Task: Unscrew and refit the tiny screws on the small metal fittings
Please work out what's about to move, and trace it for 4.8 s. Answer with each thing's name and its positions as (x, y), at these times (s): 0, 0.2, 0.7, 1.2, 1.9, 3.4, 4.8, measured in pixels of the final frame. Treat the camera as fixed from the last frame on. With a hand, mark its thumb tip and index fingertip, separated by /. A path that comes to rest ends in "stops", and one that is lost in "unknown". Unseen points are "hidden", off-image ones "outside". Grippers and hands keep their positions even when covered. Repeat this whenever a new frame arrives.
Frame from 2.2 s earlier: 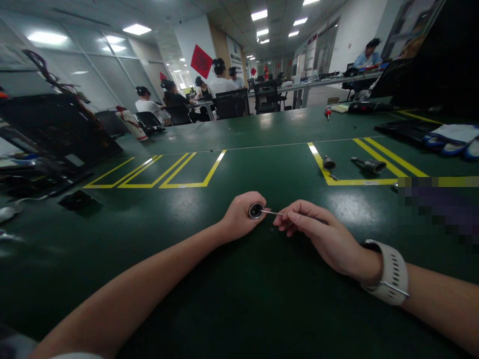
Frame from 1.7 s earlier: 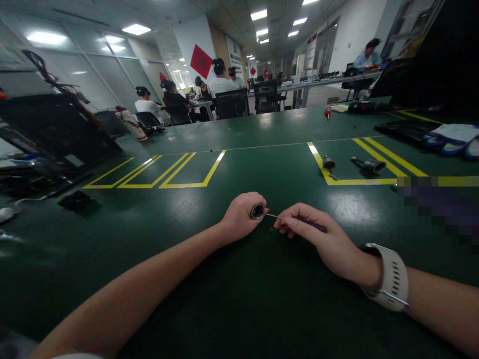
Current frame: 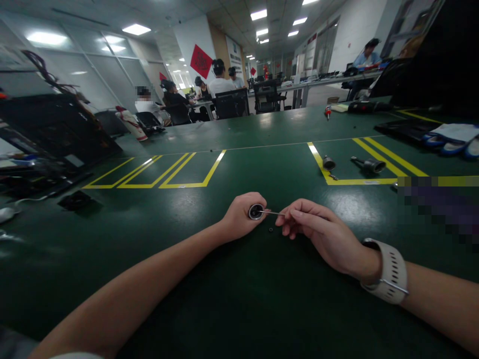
purple-handled screwdriver: (293, 216) (294, 216) (295, 217) (295, 216) (295, 217) (301, 204) (305, 208)
cylindrical metal fitting with shaft: (255, 211) (256, 211) (257, 212) (257, 212) (258, 215) (256, 206) (262, 220)
left hand: (268, 211)/(262, 216) (268, 212)/(262, 216) (266, 212)/(262, 216) (268, 213)/(263, 216) (270, 215)/(265, 218) (267, 210)/(260, 209) (281, 229)/(278, 219)
right hand: (292, 212)/(284, 220) (291, 211)/(284, 219) (290, 213)/(285, 220) (291, 210)/(286, 219) (289, 212)/(283, 220) (296, 204)/(296, 207) (292, 207)/(291, 210)

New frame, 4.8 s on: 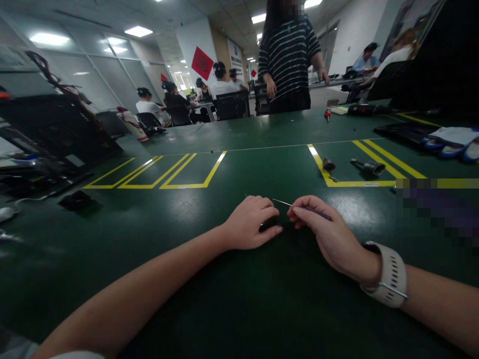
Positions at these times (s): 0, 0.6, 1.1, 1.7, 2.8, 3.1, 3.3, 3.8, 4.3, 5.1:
purple-handled screwdriver: (305, 209) (302, 211) (304, 210) (304, 210) (303, 211) (303, 210) (304, 211) (312, 183) (327, 161) (291, 213)
cylindrical metal fitting with shaft: (263, 221) (261, 217) (247, 202) (239, 205) hidden hidden hidden (195, 191) stops
cylindrical metal fitting with shaft: (329, 166) (329, 166) (329, 166) (329, 166) (329, 166) (329, 166) (329, 166) (329, 166) (327, 157) (279, 213)
left hand: (281, 230)/(279, 221) (277, 219)/(275, 212) (286, 240)/(292, 232) (278, 226)/(274, 226) (215, 184)/(213, 186) (215, 184)/(213, 186) (222, 181)/(221, 179) (263, 208)/(267, 194) (262, 208)/(265, 194) (281, 232)/(278, 225)
right hand: (293, 209)/(292, 211) (290, 213)/(290, 212) (292, 213)/(292, 211) (291, 212)/(291, 211) (291, 212)/(291, 212) (290, 213)/(290, 213) (292, 212)/(292, 212) (297, 181)/(290, 186) (317, 157)/(317, 156) (287, 224)/(276, 216)

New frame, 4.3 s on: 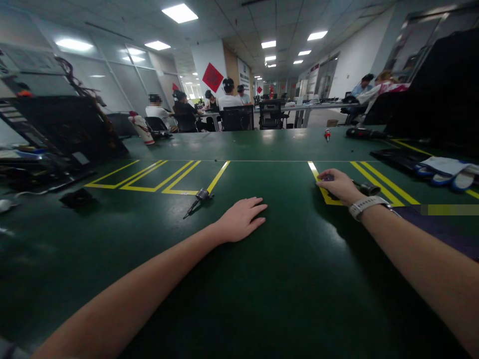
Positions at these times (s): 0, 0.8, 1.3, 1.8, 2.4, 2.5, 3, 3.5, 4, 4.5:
purple-handled screwdriver: (326, 179) (292, 227) (297, 230) (339, 213) (327, 223) (327, 226) (330, 224) (330, 225) (325, 224) (325, 226)
cylindrical metal fitting with shaft: (327, 177) (281, 227) (290, 237) (289, 246) (276, 219) (275, 219) (273, 217) (275, 219) (273, 223) (273, 223)
left hand: (264, 220)/(267, 207) (282, 246)/(279, 238) (288, 265)/(290, 246) (287, 256)/(289, 241) (278, 232)/(277, 213) (277, 232)/(278, 212) (274, 228)/(275, 208) (275, 231)/(277, 211) (276, 232)/(278, 214) (278, 233)/(279, 215)
right hand: (318, 175)/(317, 175) (288, 238)/(278, 229) (289, 246)/(280, 225) (321, 192)/(328, 224) (305, 209)/(317, 239) (305, 211)/(316, 240) (315, 204)/(320, 232) (313, 205)/(320, 234) (306, 208)/(304, 233) (297, 222)/(308, 240)

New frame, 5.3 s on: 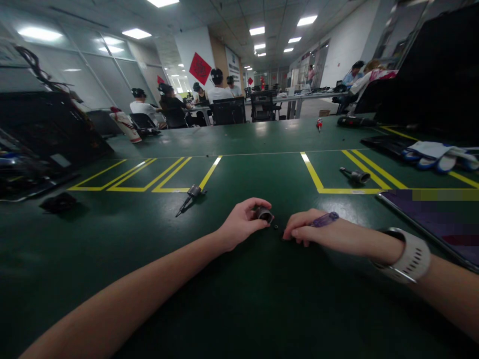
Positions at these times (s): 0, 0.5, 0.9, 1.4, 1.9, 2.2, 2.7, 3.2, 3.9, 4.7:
purple-handled screwdriver: (314, 224) (318, 218) (314, 221) (314, 245) (300, 249) (300, 251) (301, 252) (322, 217) (319, 239) (305, 254)
left hand: (270, 225)/(271, 208) (270, 224)/(271, 207) (268, 224)/(270, 206) (268, 222)/(270, 202) (271, 224)/(274, 207) (270, 223)/(275, 210) (269, 222)/(275, 210) (269, 218)/(264, 204) (268, 215)/(269, 203) (271, 222)/(279, 212)
right hand: (291, 232)/(283, 243) (287, 221)/(286, 235) (291, 233)/(291, 240) (289, 237)/(284, 244) (285, 240)/(278, 241) (285, 242)/(275, 242) (286, 244)/(278, 244) (298, 219)/(300, 226) (294, 226)/(291, 237) (287, 240)/(278, 242)

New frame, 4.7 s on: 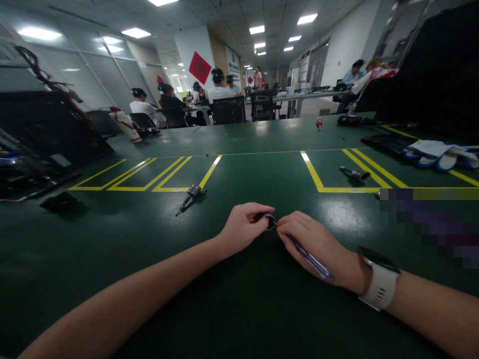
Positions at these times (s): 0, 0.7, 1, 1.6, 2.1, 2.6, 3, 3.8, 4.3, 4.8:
purple-handled screwdriver: (304, 252) (317, 220) (311, 225) (316, 227) (370, 209) (343, 267) (339, 270) (339, 276) (333, 274) (339, 268)
cylindrical metal fitting with shaft: (268, 221) (267, 215) (266, 214) (279, 212) (277, 222) (281, 230) (280, 234) stops
left hand: (270, 221)/(278, 211) (270, 225)/(275, 203) (272, 221)/(272, 204) (276, 219)/(284, 208) (278, 225)/(287, 216) (281, 238)/(293, 222) (282, 239)/(298, 226) (275, 237)/(299, 226) stops
right hand: (286, 238)/(277, 241) (290, 216)/(291, 226) (287, 221)/(286, 228) (294, 233)/(291, 238) (329, 201)/(331, 213) (302, 241)/(298, 254) (300, 241)/(296, 258) (298, 246)/(296, 261) (295, 245)/(293, 258) (299, 244)/(297, 256)

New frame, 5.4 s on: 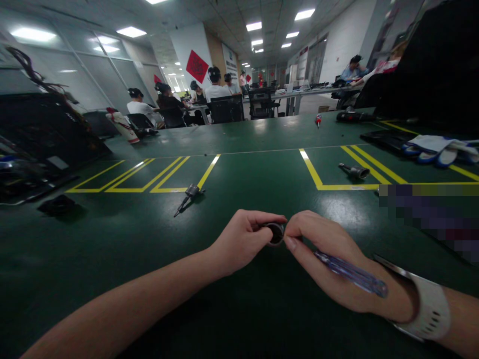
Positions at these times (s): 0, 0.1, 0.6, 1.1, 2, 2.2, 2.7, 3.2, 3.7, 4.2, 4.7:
purple-handled screwdriver: (333, 263) (331, 263) (326, 256) (319, 226) (296, 232) (292, 236) (292, 228) (293, 224) stops
cylindrical metal fitting with shaft: (275, 233) (274, 233) (270, 225) (261, 206) (252, 213) stops
left hand: (272, 237)/(294, 223) (273, 236)/(293, 222) (272, 227)/(286, 218) (265, 220)/(266, 195) (265, 220)/(258, 213) (266, 219)/(258, 215) (263, 216)/(257, 220) stops
right hand: (293, 240)/(292, 255) (290, 241)/(290, 255) (288, 236)/(286, 244) (287, 215)/(289, 217) (282, 233)/(278, 230) (279, 241)/(275, 237) (279, 230)/(272, 230) (281, 224)/(274, 225) stops

